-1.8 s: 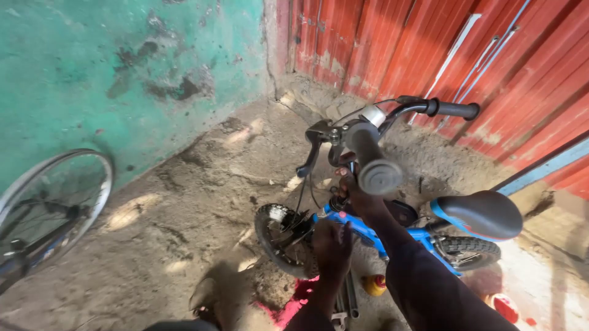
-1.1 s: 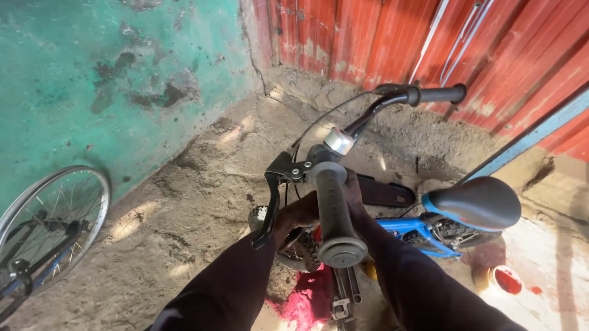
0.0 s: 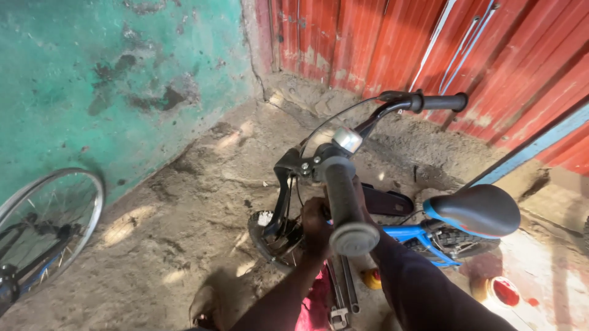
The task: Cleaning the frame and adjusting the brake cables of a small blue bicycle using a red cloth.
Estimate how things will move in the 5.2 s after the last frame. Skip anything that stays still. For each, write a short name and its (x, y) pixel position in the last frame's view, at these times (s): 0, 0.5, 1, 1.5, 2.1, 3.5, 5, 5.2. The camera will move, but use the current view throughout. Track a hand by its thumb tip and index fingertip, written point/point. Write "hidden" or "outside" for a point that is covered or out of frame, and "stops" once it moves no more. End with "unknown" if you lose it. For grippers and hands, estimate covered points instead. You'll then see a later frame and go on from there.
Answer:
small blue bicycle: (387, 230) (372, 236) (370, 234) (373, 232) (371, 232) (366, 231) stops
left hand: (344, 211)/(331, 209) (343, 218)/(330, 205) (344, 219)/(327, 201) (338, 216)/(328, 197) (339, 217)/(336, 200) stops
right hand: (330, 197)/(335, 191) (322, 198)/(323, 186) (345, 210)/(340, 189) (345, 217)/(337, 199) (361, 201)/(359, 200) (328, 191)/(332, 179) (328, 180)/(329, 178) (329, 176)/(330, 176)

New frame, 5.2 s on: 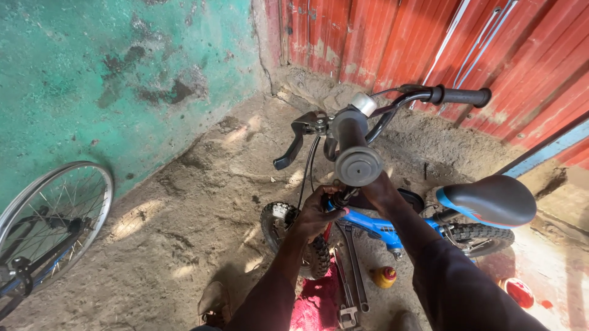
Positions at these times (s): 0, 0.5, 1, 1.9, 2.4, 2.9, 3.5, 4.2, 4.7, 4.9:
left hand: (347, 212)/(339, 189) (348, 210)/(342, 185) (347, 208)/(340, 189) (348, 207)/(341, 182) (347, 208)/(339, 187) (346, 208)/(338, 187) (346, 208)/(336, 186) (349, 203)/(332, 187) (333, 201)/(329, 184) (322, 191)/(330, 181)
right hand: (336, 168)/(337, 167) (339, 166)/(338, 170) (345, 161)/(341, 170) (346, 154)/(337, 172) (351, 151)/(339, 175) (331, 198)/(346, 191) (337, 161)/(344, 162) (381, 160)/(339, 168) (401, 173)/(374, 166) (386, 181)/(359, 171)

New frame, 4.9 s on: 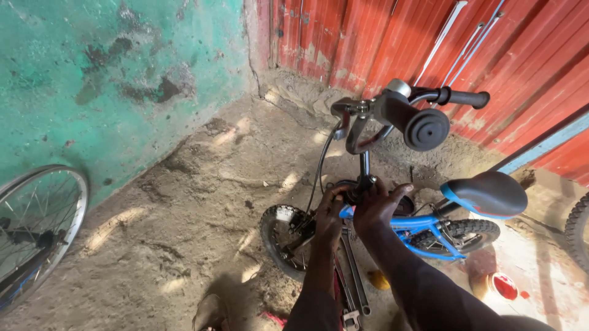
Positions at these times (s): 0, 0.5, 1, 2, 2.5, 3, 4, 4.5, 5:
small blue bicycle: (388, 222) (385, 219) (392, 220) (379, 220) (375, 218) (387, 209) (412, 242) (410, 233) (416, 234)
red cloth: (334, 294) (334, 294) (334, 294) (334, 294) (334, 294) (343, 283) (409, 233) (444, 240) (434, 228)
left hand: (340, 194)/(349, 184) (342, 198)/(344, 187) (335, 191)/(344, 185) (339, 189)/(350, 181) (342, 184)/(346, 177) (341, 176)/(346, 174) (356, 198)/(358, 194) (364, 201)/(367, 197) (357, 204)/(362, 203)
right hand: (406, 184)/(373, 174) (403, 177)/(383, 174) (342, 197)/(355, 197) (350, 206)/(355, 193) (351, 276)/(355, 273) (339, 281)/(341, 285) (416, 200)/(410, 198) (400, 212)/(410, 193) (436, 182)/(431, 181)

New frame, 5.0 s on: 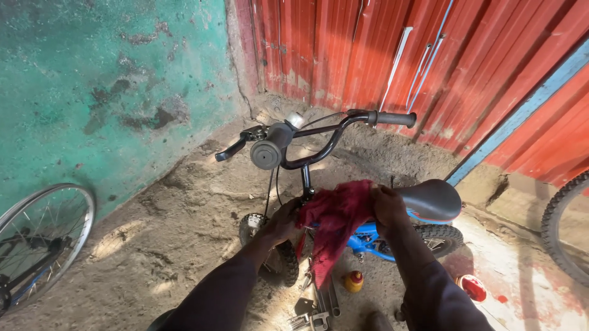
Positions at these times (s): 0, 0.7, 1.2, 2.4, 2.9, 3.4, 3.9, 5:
red cloth: (335, 219) (347, 220) (331, 235) (305, 249) (330, 217) (327, 227) (307, 233) (308, 238)
left hand: (304, 207)/(311, 206) (305, 210)/(305, 205) (321, 222)/(309, 199) (318, 203)/(309, 202) (310, 209)/(311, 205) (296, 211)/(305, 201) (304, 216)/(305, 201) (306, 209)/(296, 198)
right hand: (362, 185)/(358, 184) (335, 216)/(339, 193) (341, 202)/(336, 199) (313, 226)/(319, 213) (349, 189)/(343, 189) (337, 202)/(332, 203) (308, 200)/(304, 201) (307, 214)/(306, 214)

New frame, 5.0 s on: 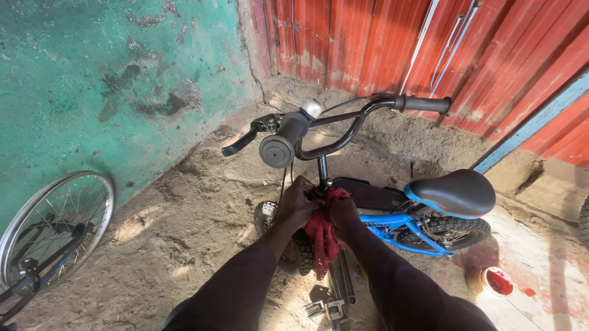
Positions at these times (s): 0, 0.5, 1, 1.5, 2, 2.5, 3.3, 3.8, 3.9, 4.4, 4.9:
left hand: (321, 200)/(310, 188) (326, 207)/(323, 192) (325, 205)/(322, 187) (324, 205)/(321, 189) (328, 203)/(315, 189) (324, 203)/(317, 188) (329, 201)/(330, 187) (328, 194)/(323, 182) (328, 200)/(322, 182) (324, 196)/(322, 181) (329, 201)/(329, 187)
right hand: (322, 205)/(321, 205) (321, 206)/(324, 209) (318, 201)/(320, 203) (321, 205)/(321, 205) (326, 198)/(323, 202) (327, 200)/(326, 204) (329, 192)/(326, 197) stops

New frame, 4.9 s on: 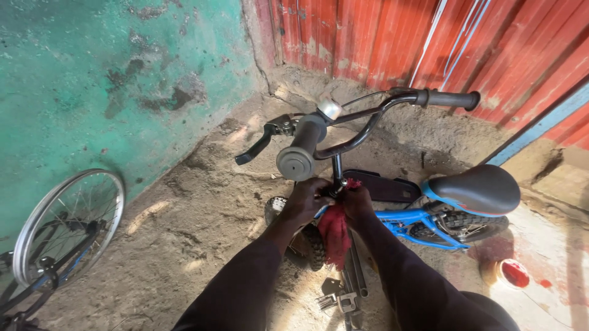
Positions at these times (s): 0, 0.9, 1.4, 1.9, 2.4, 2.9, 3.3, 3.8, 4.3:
small blue bicycle: (379, 216) (376, 211) (371, 214) (369, 215) (368, 218) (366, 221) (359, 220) (348, 218) (353, 218)
red cloth: (335, 228) (331, 229) (333, 244) (362, 238) (333, 233) (343, 239) (342, 225) (331, 220) (332, 221)
left hand: (334, 199)/(333, 184) (331, 185)/(329, 176) (334, 185)/(329, 177) (330, 191)/(327, 179) (315, 168)/(319, 175) (316, 201)/(320, 217) (300, 196)/(318, 197) (297, 197)/(319, 192) (300, 206)/(312, 200)
right hand: (329, 189)/(332, 192) (332, 200)/(337, 208) (325, 206)/(325, 209) (319, 202)/(321, 179) (322, 198)/(328, 182) (315, 183)/(325, 187) (321, 181)/(334, 190) (314, 178)/(324, 191) (313, 179)/(322, 191)

